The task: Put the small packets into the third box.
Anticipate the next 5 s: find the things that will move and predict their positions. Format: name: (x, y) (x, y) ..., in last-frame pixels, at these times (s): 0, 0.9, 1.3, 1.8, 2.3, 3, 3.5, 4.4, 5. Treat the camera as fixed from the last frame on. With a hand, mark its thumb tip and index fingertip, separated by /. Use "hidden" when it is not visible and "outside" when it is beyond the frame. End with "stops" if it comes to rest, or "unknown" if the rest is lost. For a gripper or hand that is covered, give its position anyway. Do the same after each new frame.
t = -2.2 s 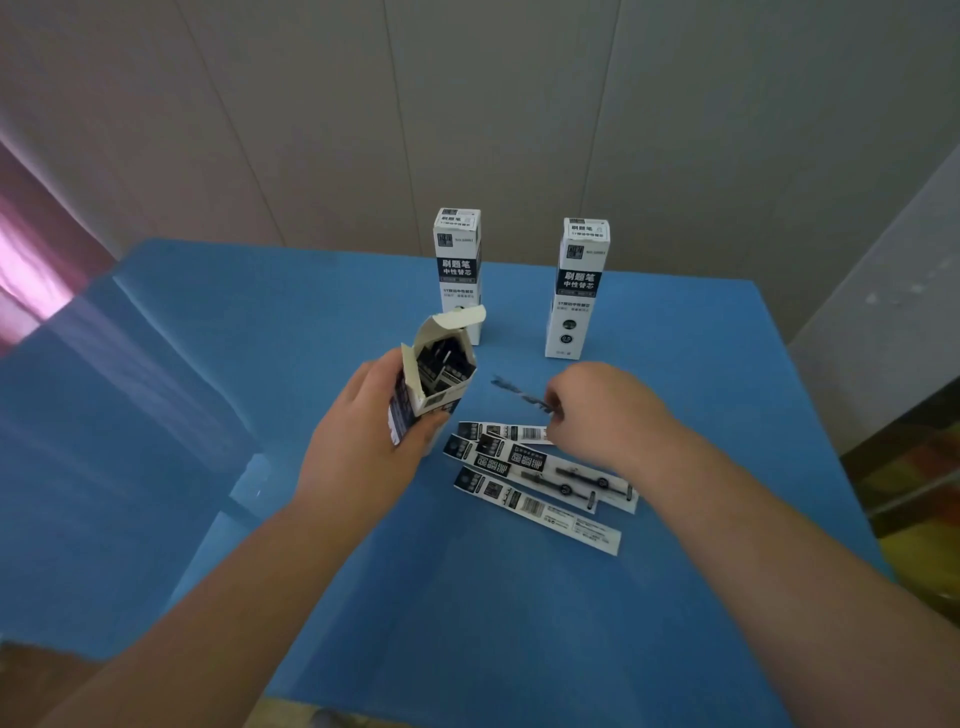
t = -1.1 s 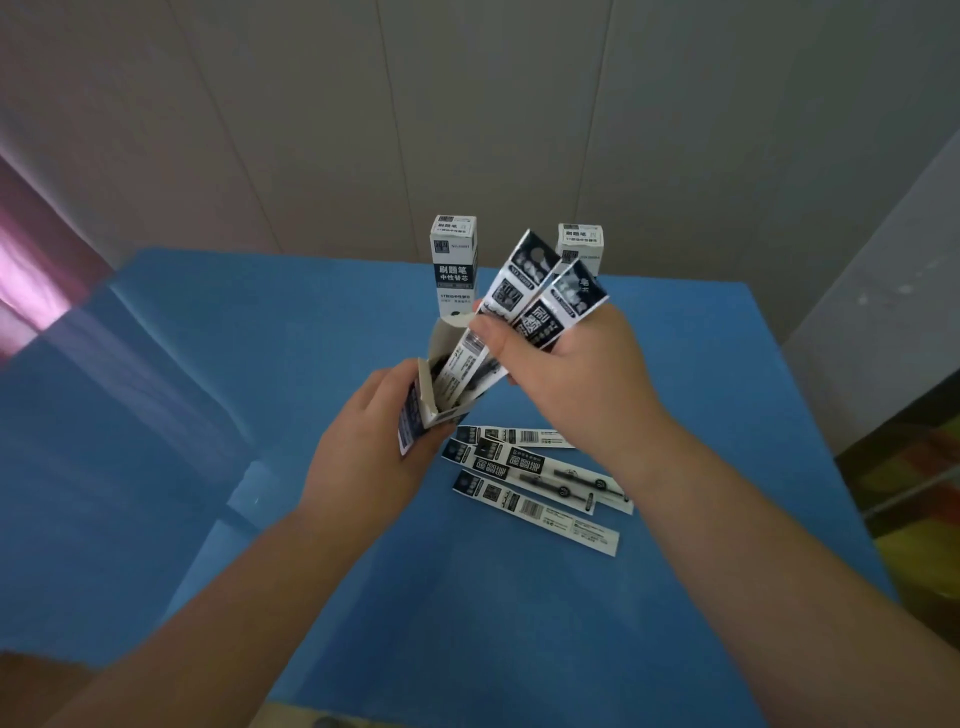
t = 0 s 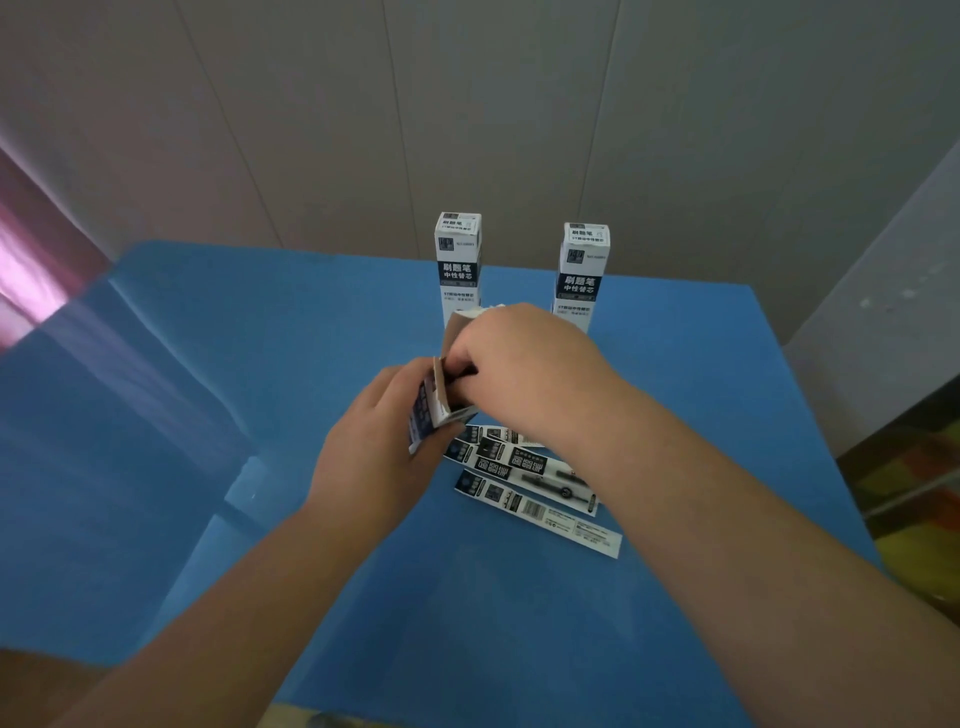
pair of pen refill packets: (540, 468) (529, 457) (564, 439) (577, 450) (584, 411) (597, 340) (563, 298) (474, 384) (462, 390)
pen refill packet, picture side up: (519, 477) (507, 468) (542, 443) (546, 453) (536, 415) (542, 482) stops
left hand: (454, 425)/(442, 382) (441, 422)/(423, 368) (439, 421)/(422, 365) (441, 422)/(422, 362) (442, 422)/(425, 360) (440, 418)/(426, 367) (450, 426)/(441, 381) (462, 430)/(446, 385) (455, 427)/(442, 390)
right hand: (460, 376)/(456, 387) (540, 477)/(554, 473) (567, 446)/(586, 456) (566, 462)/(582, 456) (564, 423)/(579, 425) (567, 341)/(565, 332) (527, 293)/(529, 294) (454, 391)/(453, 400) (457, 382)/(458, 390)

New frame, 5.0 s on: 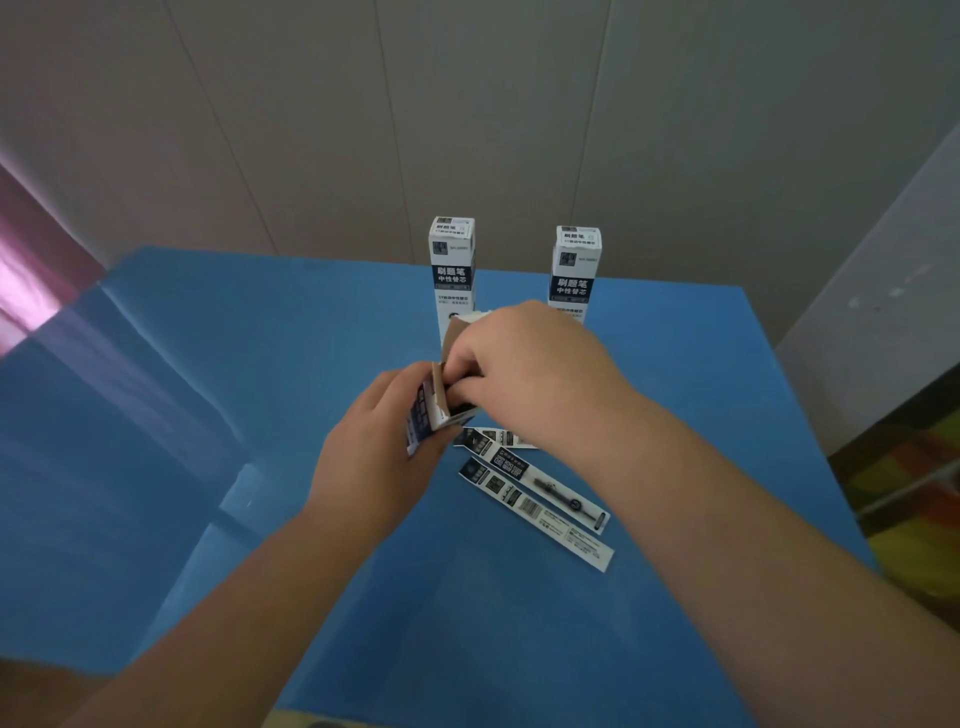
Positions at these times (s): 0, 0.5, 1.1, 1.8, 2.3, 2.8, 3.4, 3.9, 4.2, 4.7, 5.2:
pen refill packet, picture side up: (535, 480) (535, 480) (532, 455) (549, 468) (592, 403) (596, 309) (476, 340) (455, 369) hidden hidden hidden
pen refill packet, barcode side up: (516, 440) (516, 440) (532, 450) (548, 457) (563, 382) (577, 265) (438, 303) (426, 360) hidden hidden hidden
pen refill packet, barcode side up: (535, 513) (535, 513) (536, 474) (543, 472) (556, 414) (546, 301) (434, 334) (431, 369) hidden hidden hidden
left hand: (451, 429)/(437, 392) (437, 422)/(417, 368) (436, 424)/(415, 368) (432, 424)/(418, 373) (435, 422)/(418, 369) (443, 426)/(429, 376) (436, 425)/(422, 385) (441, 431)/(426, 385) (445, 426)/(428, 389) (444, 431)/(436, 402) (443, 420)/(427, 373)
right hand: (452, 384)/(453, 391) (506, 407)/(524, 374) (565, 481)/(570, 479) (572, 486)/(581, 482) (536, 428)/(533, 416) (507, 322)/(510, 311) (421, 351)/(431, 344) (426, 393)/(433, 374) (444, 385)/(450, 400) (462, 369)/(453, 376) (436, 381)/(434, 374)

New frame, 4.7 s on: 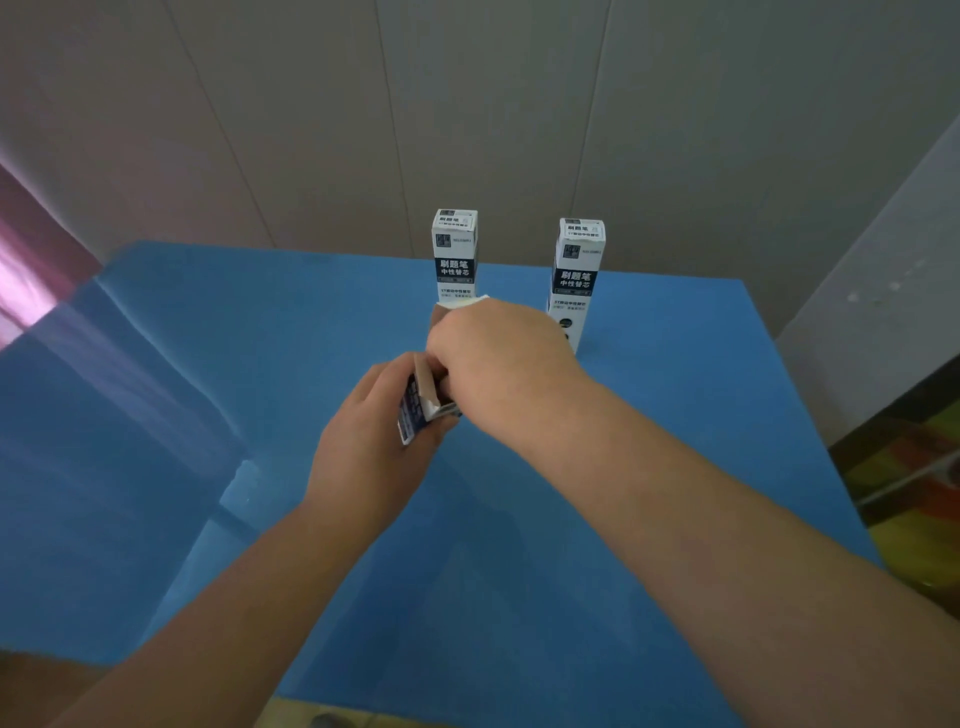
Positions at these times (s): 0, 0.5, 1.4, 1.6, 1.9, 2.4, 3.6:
white and black pen refill box: (425, 401) (421, 390) (485, 412) (480, 414) (480, 417) (504, 402) (688, 314)
left hand: (451, 423)/(443, 393) (449, 412)/(434, 365) (460, 359)/(459, 313) (462, 361)/(475, 355) (469, 384)/(481, 374) (503, 450)/(515, 408) (662, 375)/(633, 330)
right hand: (469, 361)/(460, 368) (443, 373)/(440, 366) (498, 371)/(490, 352) (499, 367)/(512, 366) (486, 386)/(478, 366) (516, 438)/(512, 393) (695, 380)/(718, 332)

